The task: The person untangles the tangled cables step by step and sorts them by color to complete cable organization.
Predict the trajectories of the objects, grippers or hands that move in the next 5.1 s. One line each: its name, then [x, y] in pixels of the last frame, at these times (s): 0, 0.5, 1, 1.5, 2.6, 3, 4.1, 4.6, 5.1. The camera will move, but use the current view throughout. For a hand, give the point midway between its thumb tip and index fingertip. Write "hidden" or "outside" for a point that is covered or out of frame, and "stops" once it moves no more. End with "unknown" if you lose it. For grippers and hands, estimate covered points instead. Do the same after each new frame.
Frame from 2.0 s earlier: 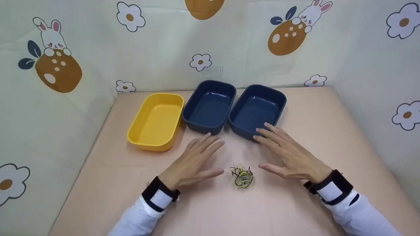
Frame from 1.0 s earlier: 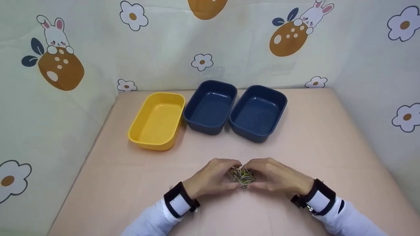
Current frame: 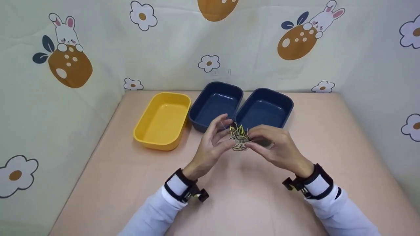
tangled bundle of cables: [239, 138] [233, 131] [232, 131] [231, 133] [217, 123] [215, 121] [198, 112] [190, 109] [180, 103]
thin black cable: hidden hidden hidden hidden [241, 136] [239, 136] [233, 134] [233, 126] [231, 123]
left hand: [229, 129] [234, 123] [232, 122] [237, 127] [225, 122] [221, 119] [202, 109] [195, 106] [186, 99]
right hand: [244, 144] [238, 137] [241, 136] [241, 139] [249, 138] [252, 143] [257, 147] [266, 140] [268, 138]

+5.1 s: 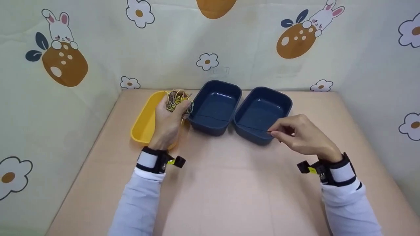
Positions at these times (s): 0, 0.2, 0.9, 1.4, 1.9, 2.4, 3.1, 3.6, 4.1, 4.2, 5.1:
tangled bundle of cables: [178, 102] [173, 97] [139, 96] [135, 96] [135, 98] [143, 101] [186, 116] [211, 122] [211, 123] [211, 122] [195, 112]
thin black cable: [231, 123] [228, 120] [240, 94] [186, 97] [156, 117] [150, 135] [157, 116] stops
left hand: [185, 98] [178, 94] [144, 91] [141, 91] [141, 93] [150, 97] [192, 112] [216, 119] [217, 121] [215, 120] [203, 109]
right hand: [268, 137] [269, 135] [263, 110] [211, 105] [170, 123] [161, 137] [211, 117] [226, 127] [233, 123] [236, 123] [229, 136]

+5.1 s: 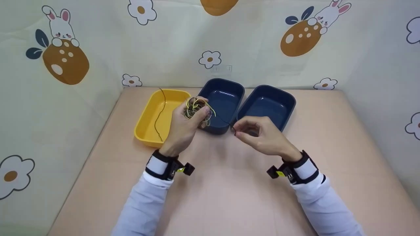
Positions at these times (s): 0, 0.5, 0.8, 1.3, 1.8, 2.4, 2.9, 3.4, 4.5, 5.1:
tangled bundle of cables: [198, 111] [198, 111] [198, 112] [191, 110] [187, 108] [171, 104] [153, 99] [141, 97] [157, 99] [207, 121]
thin black cable: [224, 123] [225, 124] [228, 123] [233, 116] [235, 111] [238, 102] [248, 96] [191, 90] hidden [155, 118]
left hand: [206, 108] [206, 108] [206, 109] [200, 107] [194, 105] [180, 100] [163, 94] [149, 90] [164, 93] [214, 120]
right hand: [232, 136] [232, 135] [240, 132] [259, 119] [270, 111] [282, 105] [281, 102] [220, 106] [181, 122] [224, 115]

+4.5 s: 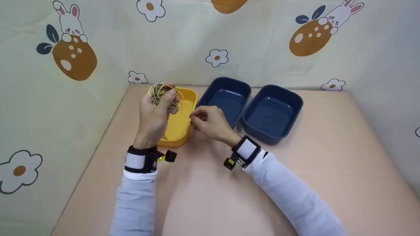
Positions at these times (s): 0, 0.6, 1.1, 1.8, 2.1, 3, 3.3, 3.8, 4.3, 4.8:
tangled bundle of cables: [165, 97] [215, 120] [227, 132] [224, 131] [223, 132] [216, 123] [208, 120] [195, 113] [179, 107] [151, 98]
thin black cable: hidden hidden [242, 126] [250, 122] [251, 123] [255, 112] [257, 109] [253, 105] [246, 113] [216, 104]
left hand: [172, 91] [222, 119] [233, 133] [231, 132] [232, 135] [223, 123] [217, 121] [204, 113] [188, 104] [158, 92]
right hand: [188, 120] [232, 114] [234, 129] [244, 122] [248, 119] [266, 105] [282, 98] [282, 103] [269, 115] [232, 113]

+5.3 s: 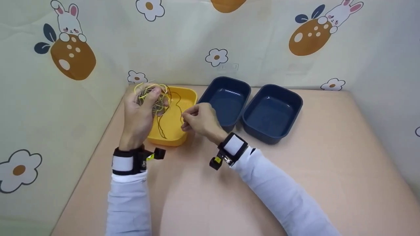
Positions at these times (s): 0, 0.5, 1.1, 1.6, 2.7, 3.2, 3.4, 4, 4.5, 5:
tangled bundle of cables: [152, 98] [178, 106] [223, 127] [228, 133] [215, 120] [218, 124] [221, 127] [214, 124] [210, 123] [207, 120]
thin black cable: [177, 105] [178, 117] stops
thin white cable: hidden hidden [236, 120] [244, 125] [256, 112] [261, 110] [264, 111] [276, 105] [280, 96] [293, 97]
thin white cable: hidden hidden hidden hidden [210, 98] [228, 106] [235, 113] [228, 109] [225, 108] [221, 105]
left hand: [158, 92] [184, 100] [228, 128] [235, 136] [221, 120] [223, 126] [226, 131] [219, 127] [216, 125] [213, 121]
right hand: [181, 118] [200, 122] [239, 119] [240, 128] [274, 109] [282, 103] [285, 102] [309, 93] [333, 86] [327, 87]

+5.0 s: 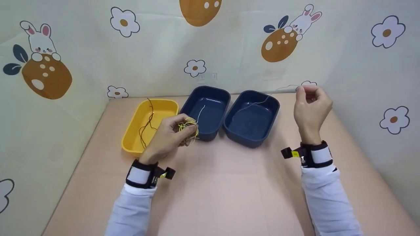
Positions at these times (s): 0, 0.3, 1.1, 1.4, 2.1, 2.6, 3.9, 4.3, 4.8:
tangled bundle of cables: [188, 129] [189, 130] [201, 131] [213, 129] [219, 129] [212, 131] [205, 130] [194, 127] [191, 123]
thin white cable: [262, 102] [258, 99] [252, 117] [250, 106] stops
thin white cable: [200, 113] [201, 113] [214, 116] [227, 115] [233, 127] [233, 120] [246, 108] [256, 95] [262, 106]
left hand: [194, 130] [195, 130] [206, 134] [220, 131] [225, 132] [221, 128] [214, 132] [202, 128] [199, 122]
right hand: [297, 89] [272, 98] [251, 134] [247, 121] [232, 123] [245, 111] [277, 93] [296, 88] [279, 91]

